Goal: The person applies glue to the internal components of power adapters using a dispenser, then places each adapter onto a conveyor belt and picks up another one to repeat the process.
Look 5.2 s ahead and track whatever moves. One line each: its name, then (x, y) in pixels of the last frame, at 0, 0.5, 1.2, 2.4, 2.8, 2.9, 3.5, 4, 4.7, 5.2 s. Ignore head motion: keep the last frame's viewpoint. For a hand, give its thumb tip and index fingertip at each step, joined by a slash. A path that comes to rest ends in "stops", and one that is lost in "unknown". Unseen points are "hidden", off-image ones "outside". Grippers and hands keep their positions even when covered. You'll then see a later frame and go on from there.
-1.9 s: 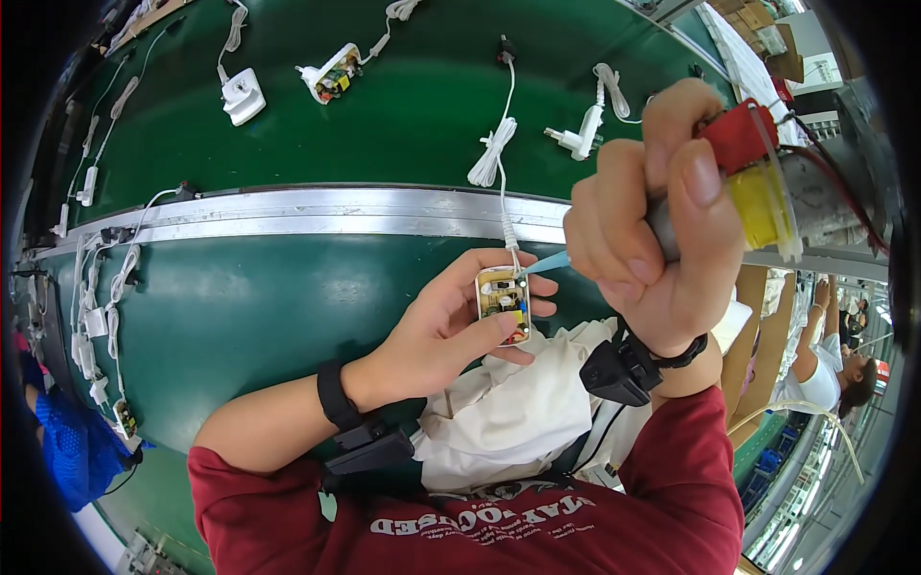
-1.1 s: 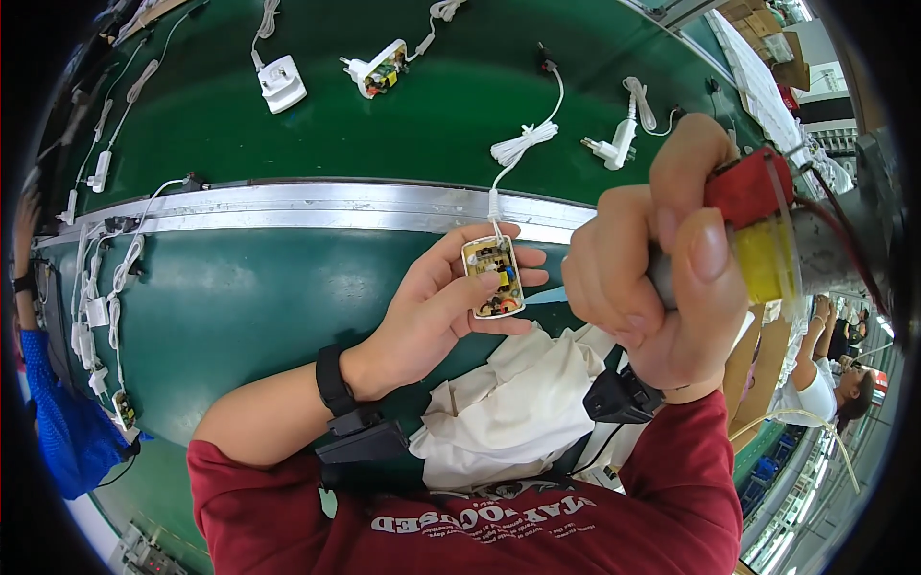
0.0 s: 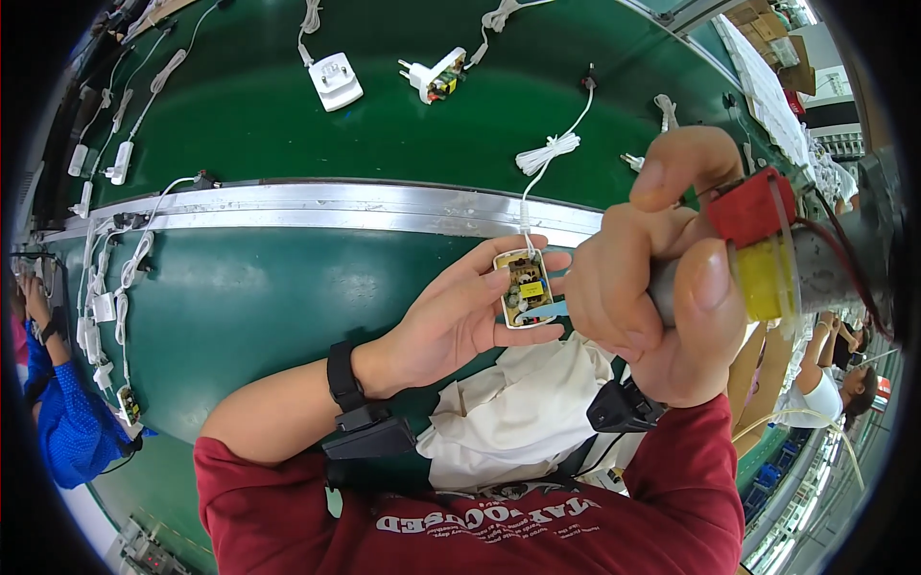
glue dispenser with blue nozzle: (760, 276) (778, 292) (762, 241) (779, 225) (770, 220) (770, 220) (757, 239) (767, 231) (751, 238) (778, 200)
white power adapter with cord: (524, 287) (639, 138) (683, 159) (683, 159) (683, 159) (683, 159) (683, 159) hidden hidden hidden
white power adapter with cord: (439, 76) (439, 76) (428, 58) (530, 265) (530, 260) (529, 258) (542, 260) (552, 257) (597, 143) (597, 143)
white power adapter with cord: (335, 82) (335, 82) (335, 82) (335, 82) (335, 82) (335, 82) (335, 82) (335, 82) (472, 87) (553, 298)
left hand: (505, 270)/(545, 244) (599, 174)/(608, 125) (416, 88)/(411, 85) (524, 276)/(540, 232) (520, 266)/(540, 223) (519, 265)/(539, 222) (522, 255)/(553, 224) (535, 242)/(561, 211) (474, 107)/(458, 80) (529, 280)/(539, 242)
right hand: (702, 252)/(652, 208) (742, 265)/(668, 185) (718, 193)/(667, 163) (742, 160)/(691, 171) (733, 166)/(690, 190) (734, 171)/(689, 188) (722, 209)/(675, 202) (739, 200)/(673, 155) (694, 201)/(662, 169) (726, 130)/(678, 125)

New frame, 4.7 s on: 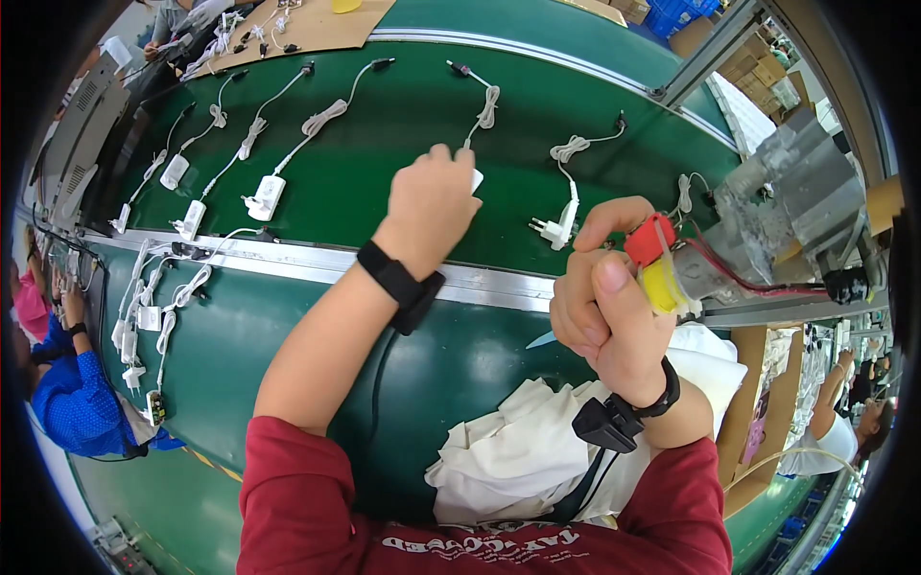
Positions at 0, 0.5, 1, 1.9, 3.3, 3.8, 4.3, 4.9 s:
glue dispenser with blue nozzle: (663, 283) (680, 247) (647, 240) (615, 263) (581, 297) (621, 287) (654, 260) (555, 270)
white power adapter with cord: (469, 181) (505, 341) (494, 340) (463, 316) (441, 306) (461, 222) stops
white power adapter with cord: (266, 197) (266, 197) (266, 197) (266, 197) (266, 197) (266, 197) (416, 337) (396, 368)
left hand: (478, 193)/(466, 170) (514, 337)/(527, 307) (512, 360)/(532, 314) (481, 321)/(502, 285) (474, 284)/(506, 263) (438, 190)/(410, 159) (438, 300)/(470, 284) (461, 385)/(486, 331)
right hand: (598, 261)/(588, 240) (622, 201)/(597, 204) (599, 193)/(590, 229) (561, 219)/(559, 234) (528, 254)/(511, 220) (552, 246)/(531, 223) (561, 194)/(536, 198) (480, 197)/(487, 231)

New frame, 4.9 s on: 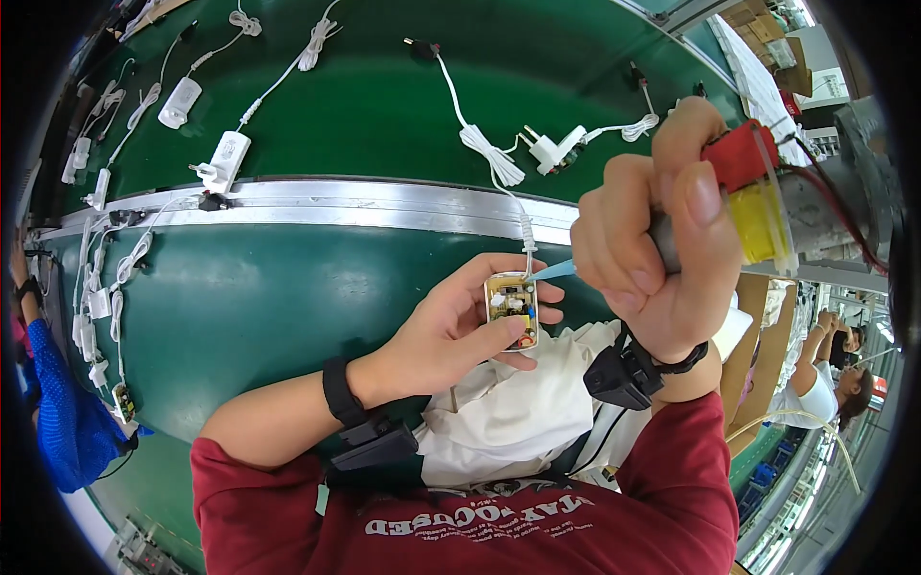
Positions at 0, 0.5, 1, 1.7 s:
glue dispenser with blue nozzle: (755, 221) (761, 251) (751, 272) (721, 286)
white power adapter with cord: (511, 310) (470, 291) (450, 290) (446, 291)
left hand: (524, 324)/(541, 266) (493, 292)/(511, 246) (478, 284)/(502, 238) (473, 267)/(513, 238)
right hand: (711, 151)/(663, 172) (710, 161)/(650, 179) (695, 206)/(645, 209) (664, 261)/(623, 235)

